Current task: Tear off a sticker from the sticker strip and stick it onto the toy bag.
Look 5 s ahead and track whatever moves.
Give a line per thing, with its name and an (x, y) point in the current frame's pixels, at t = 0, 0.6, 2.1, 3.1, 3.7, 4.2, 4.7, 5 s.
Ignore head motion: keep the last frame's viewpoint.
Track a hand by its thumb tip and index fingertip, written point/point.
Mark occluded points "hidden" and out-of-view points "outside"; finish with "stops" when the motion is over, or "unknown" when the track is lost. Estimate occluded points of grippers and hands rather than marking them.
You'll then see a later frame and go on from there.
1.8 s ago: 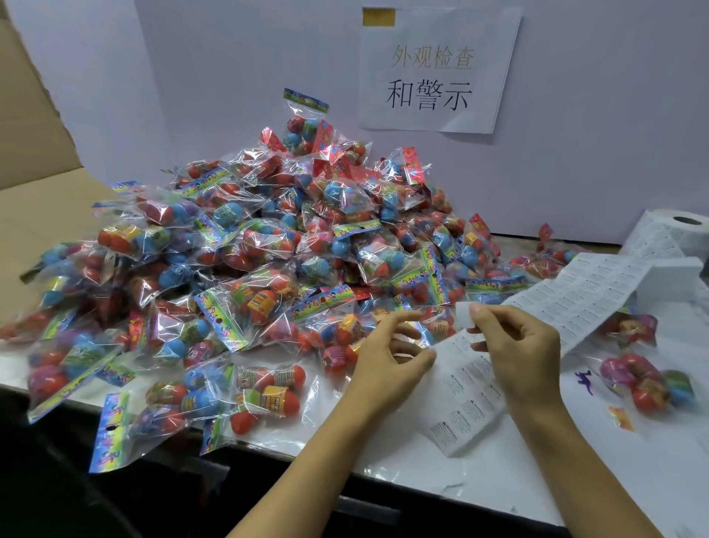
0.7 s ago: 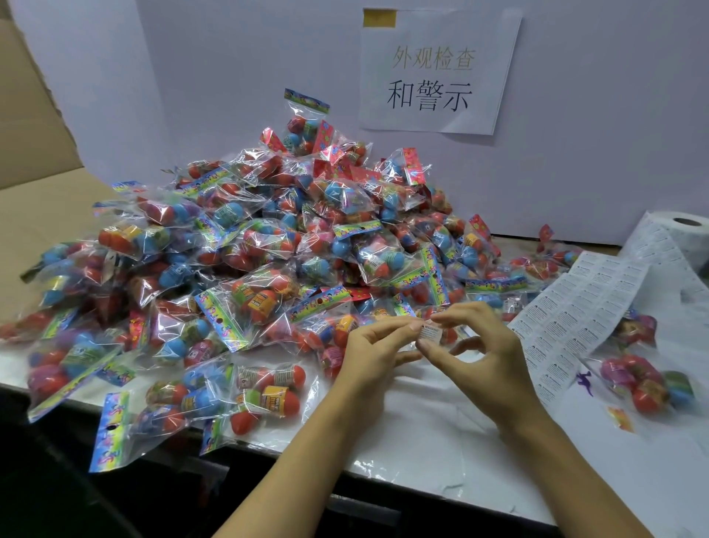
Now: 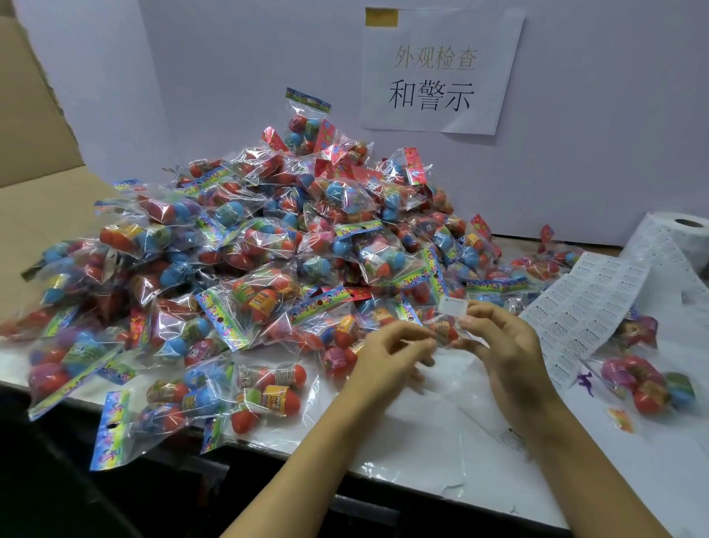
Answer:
small white sticker: (453, 306) (457, 302) (463, 298) (491, 293) (432, 325) (423, 334) stops
clear bag of toy eggs: (336, 339) (341, 322) (398, 333) (421, 338) (403, 305) stops
left hand: (432, 345)/(440, 345) (353, 327)/(308, 292) (412, 318)/(405, 317) (440, 365)/(429, 332) (427, 344)/(391, 293) (404, 338)/(405, 306) (412, 336)/(396, 303) (413, 334)/(391, 299)
right hand: (455, 321)/(458, 318) (457, 318)/(461, 310) (422, 337)/(457, 301) (456, 314)/(488, 296) (446, 332)/(436, 339) (433, 339)/(436, 349) stops

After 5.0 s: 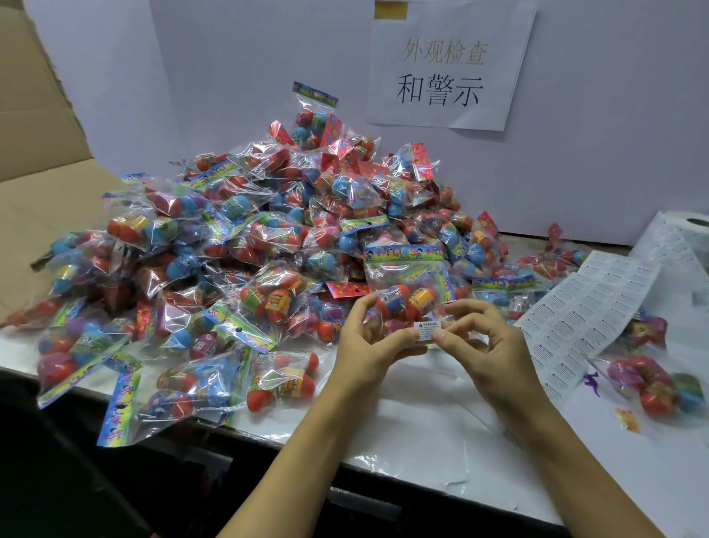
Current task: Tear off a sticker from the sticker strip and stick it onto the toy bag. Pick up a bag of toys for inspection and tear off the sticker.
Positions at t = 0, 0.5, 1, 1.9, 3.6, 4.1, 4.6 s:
small white sticker: (427, 331) (426, 329) (424, 327) (422, 327) (534, 405) hidden hidden
clear bag of toy eggs: (408, 301) (406, 301) (406, 301) (404, 300) (504, 377) hidden hidden
left hand: (418, 330)/(395, 295) (415, 331)/(401, 298) (421, 325)/(408, 299) (412, 327)/(404, 301) (469, 391)/(476, 344) unknown
right hand: (434, 334)/(441, 343) (449, 309)/(448, 327) (437, 320)/(432, 329) (440, 323)/(430, 331) (538, 389)/(532, 383) unknown

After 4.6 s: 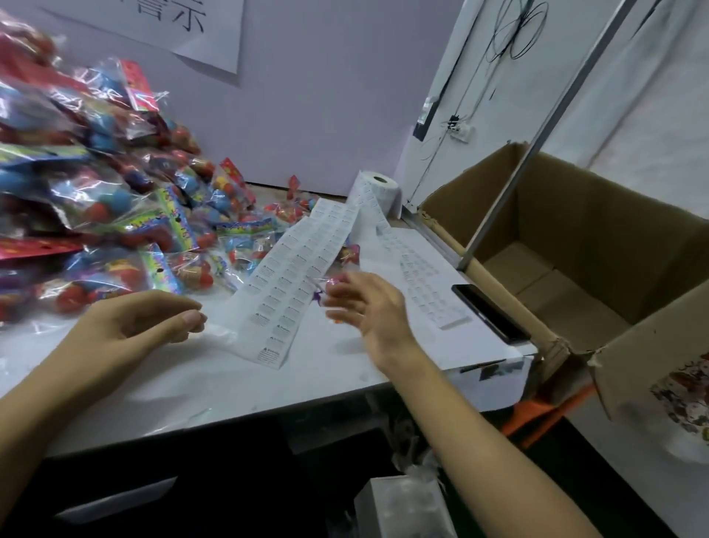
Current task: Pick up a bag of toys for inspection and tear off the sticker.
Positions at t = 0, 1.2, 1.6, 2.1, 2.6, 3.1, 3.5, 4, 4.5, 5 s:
clear bag of toy eggs: (97, 284) (130, 286) (143, 248) (140, 299) (170, 268) (153, 265) (121, 267) (135, 246) (142, 258) (137, 284)
left hand: (193, 315)/(199, 301) (132, 311)/(112, 270) (105, 241)/(137, 241) (126, 263)/(142, 277) (150, 279)/(143, 271) (117, 261)/(107, 251) (41, 238)/(90, 245) (125, 270)/(90, 239) (62, 245)/(80, 246) (101, 264)/(100, 264)
right hand: (336, 274)/(326, 280) (179, 271)/(190, 253) (186, 233)/(186, 221) (156, 257)/(149, 276) (189, 242)/(184, 252) (184, 248)/(180, 247) (167, 275)/(163, 276) (183, 255)/(186, 250) (150, 284)/(153, 244) (147, 250)/(134, 260)

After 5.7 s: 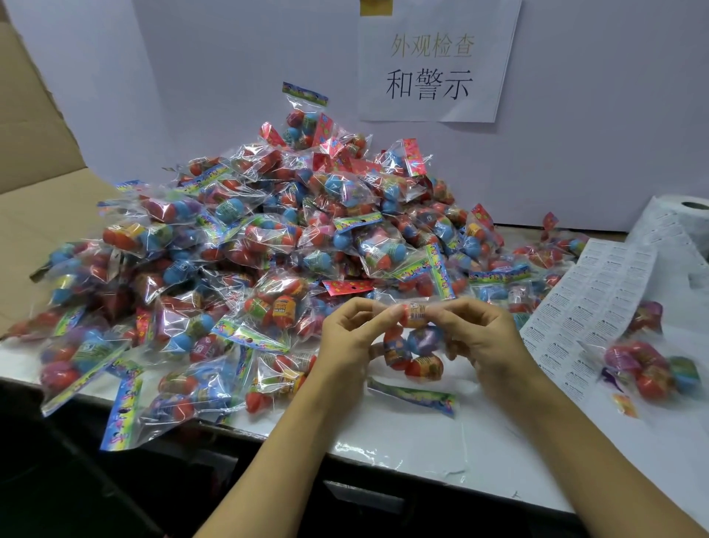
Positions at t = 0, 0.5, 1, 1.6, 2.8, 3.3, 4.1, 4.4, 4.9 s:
clear bag of toy eggs: (412, 347) (411, 336) (409, 334) (409, 340) (395, 289) (426, 323) (409, 354) (417, 331) (402, 313)
left hand: (406, 310)/(394, 315) (385, 301)/(395, 303) (393, 309)/(397, 307) (385, 301)/(397, 312) (367, 298)/(361, 293) (415, 319)/(420, 316) (397, 315)/(405, 318) (411, 313)/(411, 317) (412, 316)/(400, 303)
right hand: (432, 311)/(427, 316) (444, 310)/(434, 303) (442, 303)/(432, 300) (434, 312)/(427, 318) (447, 288)/(428, 295) (448, 299)/(439, 291) (413, 323)/(411, 340) (430, 311)/(426, 321) (417, 325)/(414, 330)

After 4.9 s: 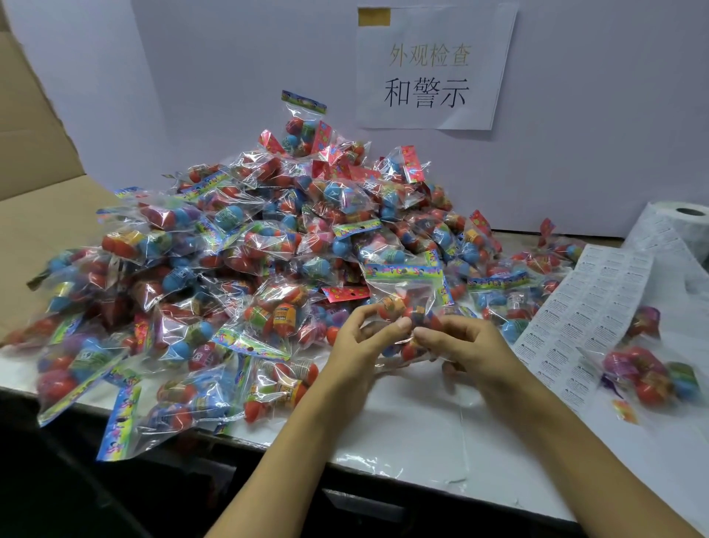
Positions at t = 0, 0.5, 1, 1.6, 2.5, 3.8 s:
clear bag of toy eggs: (402, 319) (403, 327) (408, 324) (405, 318) (418, 310) (411, 309)
left hand: (412, 323)/(400, 309) (403, 324)/(396, 312) (402, 342)/(398, 301) (405, 312)/(398, 311) (420, 337)/(409, 320) (408, 327)/(402, 305)
right hand: (417, 332)/(414, 337) (412, 331)/(408, 331) (415, 340)/(417, 307) (422, 327)/(426, 318) (432, 325)/(423, 302) (456, 297)/(425, 295)

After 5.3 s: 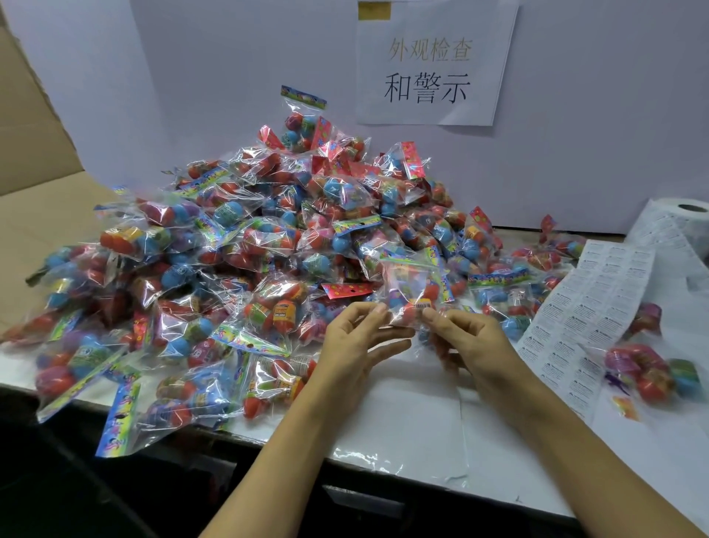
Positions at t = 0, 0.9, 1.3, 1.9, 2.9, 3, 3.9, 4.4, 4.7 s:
white sticker strip: (586, 315) (586, 315) (586, 315) (586, 315) (586, 315) (586, 315) (586, 315) (586, 315) (604, 288)
clear bag of toy eggs: (410, 300) (425, 370) (389, 340) (406, 370) (403, 361) (403, 359) (396, 351) stops
left hand: (389, 307)/(389, 312) (427, 341)/(432, 336) (390, 302)/(387, 304) (407, 332)/(404, 331) (382, 306)/(388, 317) (379, 305)/(388, 318) (358, 296)/(377, 309) (444, 347)/(444, 337) (518, 370)/(484, 359)
right hand: (425, 309)/(429, 343) (431, 320)/(425, 335) (417, 323)/(414, 329) (418, 327)/(425, 340) (424, 326)/(419, 331) (426, 326)/(419, 328) (455, 327)/(430, 312) (525, 297)/(507, 275) (599, 297)/(562, 274)

